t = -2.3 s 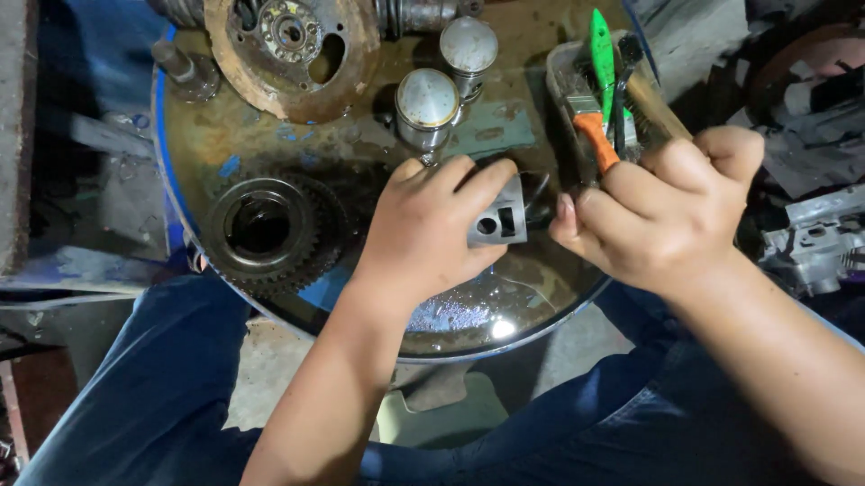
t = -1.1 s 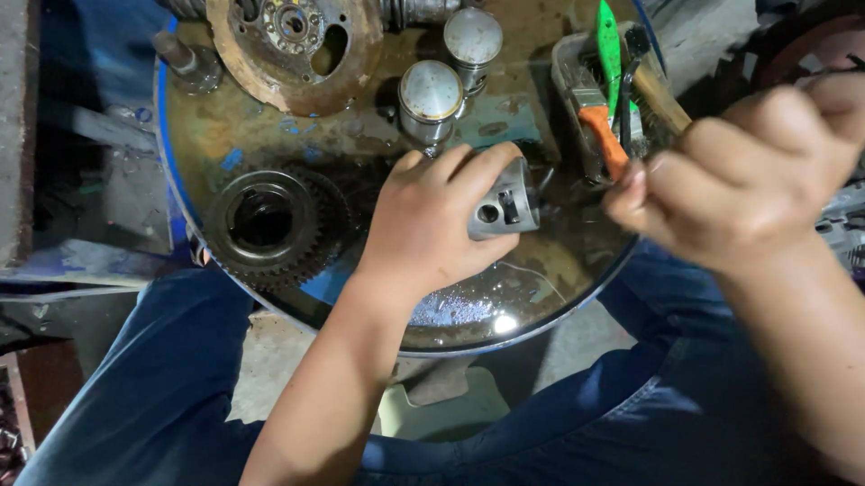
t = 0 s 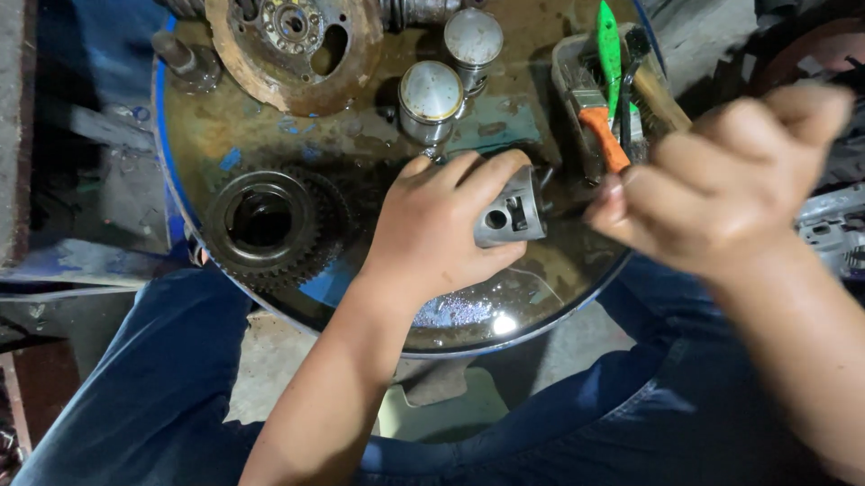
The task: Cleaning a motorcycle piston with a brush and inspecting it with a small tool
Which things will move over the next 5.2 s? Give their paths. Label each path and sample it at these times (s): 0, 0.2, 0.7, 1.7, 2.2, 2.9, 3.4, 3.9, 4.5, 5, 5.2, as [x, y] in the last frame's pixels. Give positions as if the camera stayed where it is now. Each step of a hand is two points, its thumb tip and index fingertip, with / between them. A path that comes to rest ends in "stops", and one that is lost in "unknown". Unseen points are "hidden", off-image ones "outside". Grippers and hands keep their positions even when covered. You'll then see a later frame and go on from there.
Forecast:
thin black cleaning brush: [578, 211] [560, 207] [586, 198] [596, 205] [621, 195] [642, 176] [598, 174] [578, 179] [581, 183] [562, 199] [574, 185]
left hand: [517, 244]/[520, 159] [511, 240]/[514, 159] [514, 238]/[516, 154] [527, 252]/[538, 161] [510, 241]/[532, 159] [501, 233]/[512, 145] [502, 233]/[510, 146] [507, 241]/[521, 151] [497, 244]/[528, 159] [494, 245]/[529, 167] [491, 233]/[516, 152]
right hand: [610, 174]/[665, 198] [593, 184]/[649, 210] [614, 153]/[666, 190] [632, 139]/[681, 186] [676, 135]/[727, 192] [713, 117]/[752, 182] [602, 192]/[638, 168] [599, 192]/[608, 177] [598, 189]/[620, 194] [577, 201]/[610, 223] [590, 195]/[633, 194]

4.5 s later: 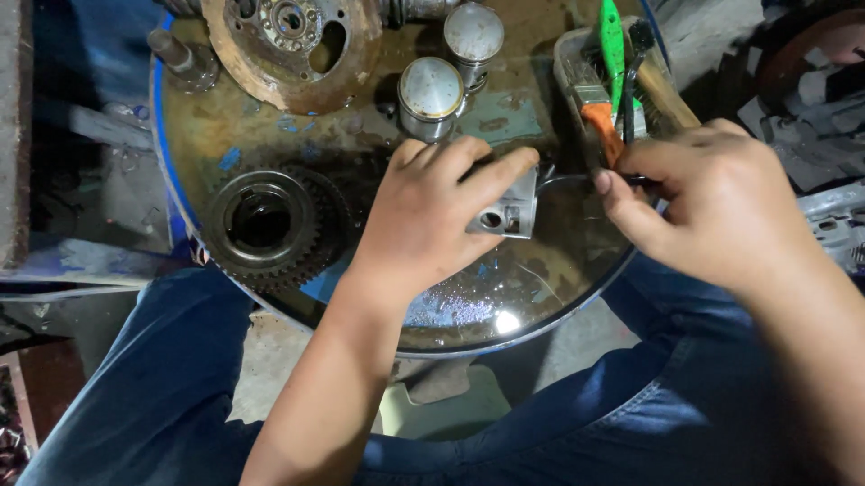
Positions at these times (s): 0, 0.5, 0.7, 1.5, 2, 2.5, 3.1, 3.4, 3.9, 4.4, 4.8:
silver motorcycle piston: [503, 209] [505, 214] [492, 203] [490, 204] [490, 201] [487, 193] [493, 210] [509, 218] [497, 202] [491, 204] [473, 198]
thin black cleaning brush: [581, 180] [563, 195] [575, 181] [571, 190] [545, 203] [579, 188] [553, 209] [562, 215] [586, 195] [554, 211] [546, 211]
left hand: [497, 242]/[527, 156] [495, 243]/[528, 163] [491, 230]/[516, 148] [493, 231]/[516, 145] [493, 227]/[517, 147] [491, 225]/[510, 138] [498, 235]/[521, 153] [506, 246]/[536, 163] [506, 241]/[524, 149] [500, 238]/[519, 153] [482, 227]/[501, 144]
right hand: [599, 185]/[622, 191] [578, 198]/[611, 219] [591, 191]/[634, 190] [588, 185]/[632, 208] [569, 205]/[610, 217] [604, 187]/[637, 208] [576, 206]/[609, 215] [585, 205]/[608, 216] [606, 188]/[635, 214] [568, 217]/[591, 217] [553, 226]/[578, 209]

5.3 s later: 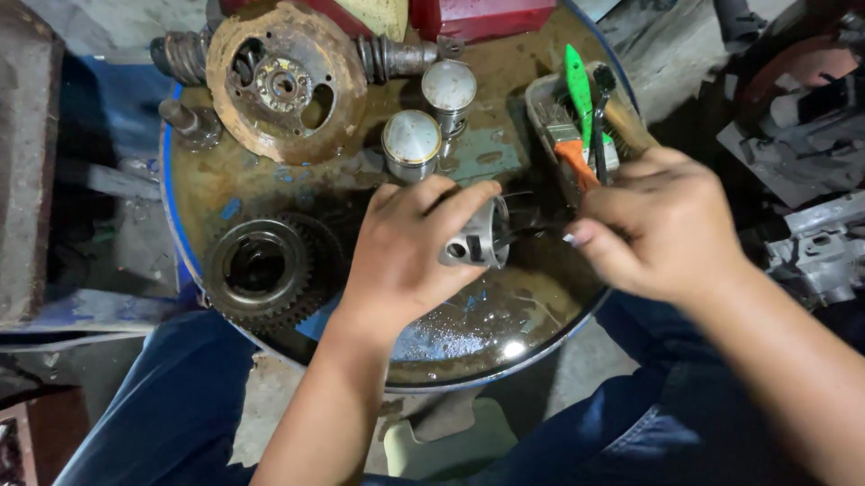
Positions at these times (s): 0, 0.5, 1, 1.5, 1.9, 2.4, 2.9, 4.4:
silver motorcycle piston: [472, 238] [484, 252] [480, 248] [477, 244] [474, 243] [479, 247] [485, 250] [481, 254]
thin black cleaning brush: [551, 229] [557, 249] [572, 243] [547, 250] [551, 251] [567, 245] [551, 256] [549, 260]
left hand: [481, 270]/[492, 189] [486, 277]/[508, 202] [488, 278]/[502, 198] [483, 267]/[500, 193] [479, 269]/[496, 194] [496, 278]/[506, 199] [497, 274]/[509, 201] [489, 276]/[512, 207]
right hand: [571, 234]/[591, 231] [557, 271]/[580, 238] [582, 275]/[599, 231] [567, 290]/[577, 233] [564, 293]/[583, 242] [586, 276]/[599, 230] [558, 286]/[580, 237] [546, 313]/[592, 254]

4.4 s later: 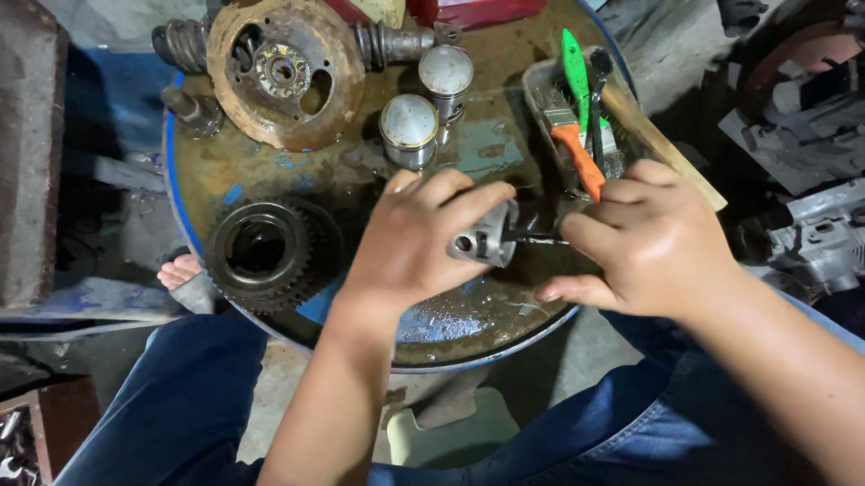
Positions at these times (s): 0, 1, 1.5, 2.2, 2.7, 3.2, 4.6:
left hand: [487, 256]/[509, 187] [485, 258]/[508, 189] [483, 256]/[493, 181] [481, 249]/[494, 173] [489, 250]/[501, 176] [487, 248]/[496, 175] [487, 254]/[504, 180]
right hand: [542, 290]/[588, 233] [563, 276]/[591, 218] [558, 280]/[586, 226] [560, 275]/[586, 220] [560, 270]/[584, 218] [553, 288]/[588, 227] [561, 276]/[583, 220]

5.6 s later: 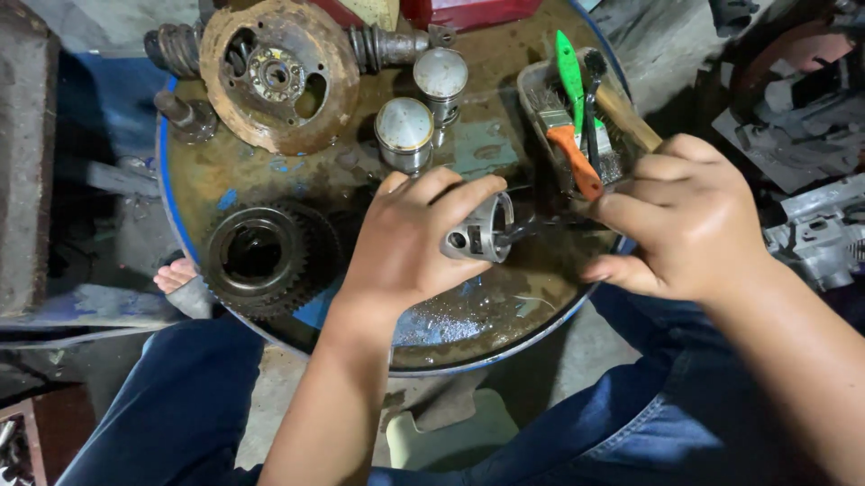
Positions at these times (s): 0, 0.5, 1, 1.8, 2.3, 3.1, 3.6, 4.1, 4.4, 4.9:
thin black cleaning brush: [568, 223] [548, 240] [554, 228] [560, 224] [541, 241] [553, 226] [567, 227] [543, 234] [545, 241] [578, 222]
right hand: [581, 278]/[596, 212] [558, 296]/[580, 225] [564, 289]/[594, 223] [569, 273]/[594, 216] [544, 292]/[575, 229] [573, 280]/[597, 219] [581, 281]/[605, 218] [539, 295]/[584, 227] [522, 284]/[587, 234] [562, 265]/[616, 221]

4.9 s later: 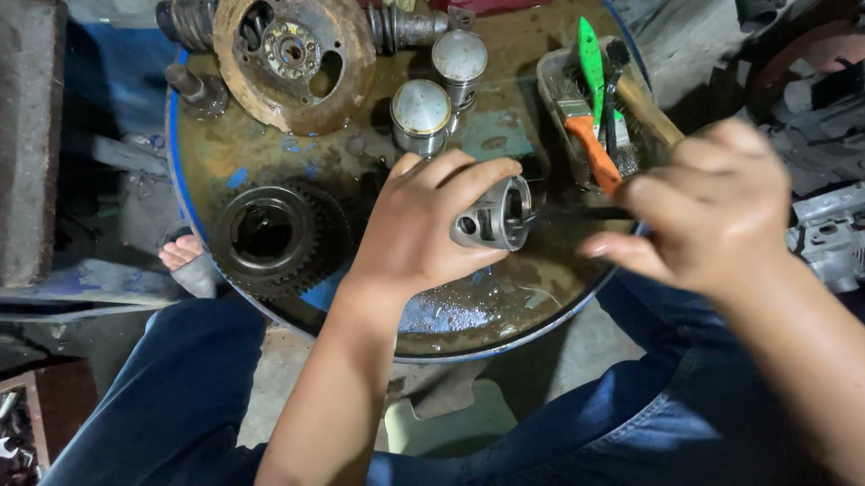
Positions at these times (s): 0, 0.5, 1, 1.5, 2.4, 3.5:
thin black cleaning brush: [595, 213] [572, 229] [586, 221] [586, 224] [572, 220] [568, 211]
right hand: [577, 256]/[633, 214] [567, 271]/[605, 216] [589, 268]/[631, 217] [592, 273]/[630, 218] [590, 242]/[600, 210] [614, 207]/[607, 210]

